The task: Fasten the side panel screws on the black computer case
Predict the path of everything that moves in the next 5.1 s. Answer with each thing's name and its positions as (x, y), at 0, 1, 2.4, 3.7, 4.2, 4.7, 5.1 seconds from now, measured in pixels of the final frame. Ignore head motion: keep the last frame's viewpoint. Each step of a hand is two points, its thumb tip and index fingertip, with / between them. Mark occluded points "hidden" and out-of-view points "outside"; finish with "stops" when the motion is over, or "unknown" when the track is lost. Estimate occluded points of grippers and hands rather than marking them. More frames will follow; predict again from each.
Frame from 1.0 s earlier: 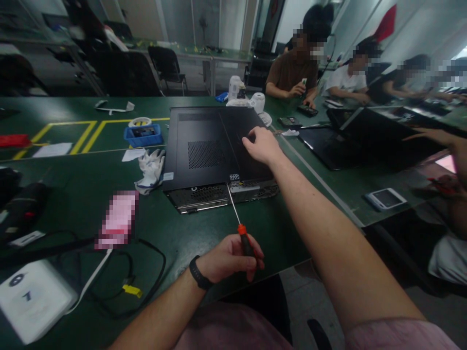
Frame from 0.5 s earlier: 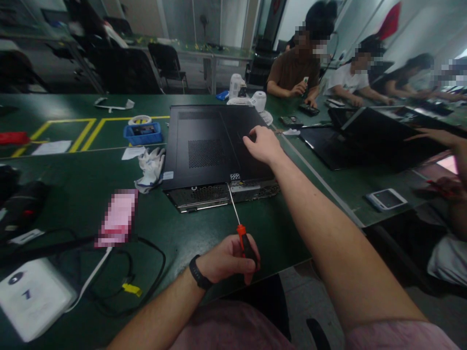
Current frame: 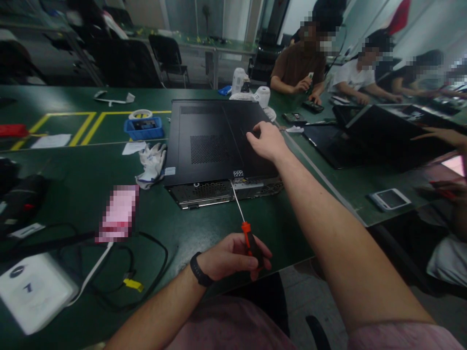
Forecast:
left hand: (257, 265)/(268, 256) (254, 264)/(255, 256) (261, 267)/(259, 256) (259, 265)/(264, 257) (259, 268)/(266, 257) (256, 268)/(257, 258) (257, 267)/(262, 256)

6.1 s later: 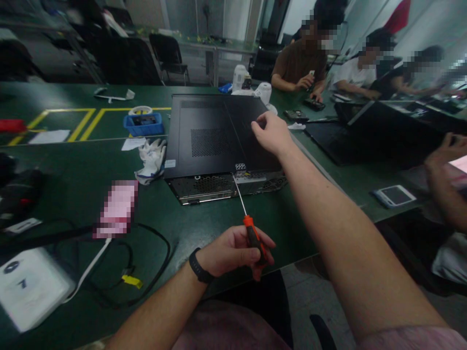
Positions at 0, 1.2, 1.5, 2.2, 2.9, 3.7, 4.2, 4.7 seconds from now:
left hand: (260, 256)/(271, 247) (251, 247)/(254, 247) (240, 205)/(235, 204) (223, 180)/(222, 161) stops
right hand: (253, 123)/(255, 123) (248, 254)/(249, 242) (263, 248)/(263, 232) (259, 241)/(266, 223) (259, 242)/(264, 229) (267, 237)/(264, 228) (263, 235)/(266, 227) (264, 235)/(264, 225)

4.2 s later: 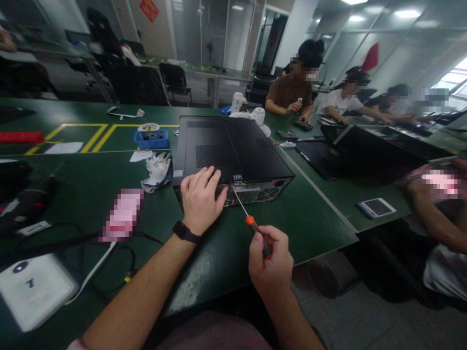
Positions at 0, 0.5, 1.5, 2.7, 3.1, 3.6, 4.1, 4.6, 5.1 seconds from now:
orange and black screwdriver: (250, 221) (249, 221) (250, 220) (249, 221) (250, 220) (249, 222) (261, 219) (315, 162) (301, 162)
left hand: (224, 188)/(224, 172) (224, 188)/(223, 172) (224, 187)/(223, 171) (224, 188)/(222, 171) (224, 188)/(222, 172) (225, 188)/(222, 173) (225, 189)/(224, 172) (206, 186)/(188, 165) (181, 176)/(181, 175)
right hand: (257, 235)/(260, 228) (258, 235)/(258, 227) (256, 237)/(261, 230) (254, 238)/(260, 230) (257, 233)/(260, 227) (254, 236)/(257, 230) (260, 237)/(271, 224) (298, 166)/(301, 172) (287, 168)/(290, 175)

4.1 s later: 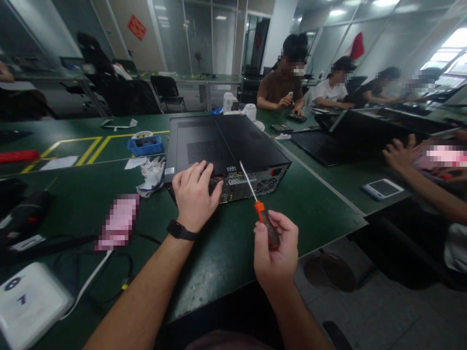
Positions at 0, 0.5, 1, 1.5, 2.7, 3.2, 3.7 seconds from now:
orange and black screwdriver: (259, 207) (310, 144) (296, 147) (299, 149) (328, 162) (325, 159) (325, 180)
black computer case: (223, 154) (223, 154) (222, 156) (223, 155) (245, 155) (248, 156) (249, 154)
left hand: (219, 182)/(216, 165) (198, 181)/(177, 160) (173, 174)/(174, 174) (174, 176)/(174, 171) (195, 174)/(192, 169) (198, 173)/(193, 167) (199, 174)/(185, 160)
right hand: (260, 226)/(270, 211) (293, 151)/(297, 157) (282, 156)/(286, 163) (286, 157)/(287, 164) (314, 167)/(315, 177) (314, 164)/(311, 170) (312, 182)/(313, 184)

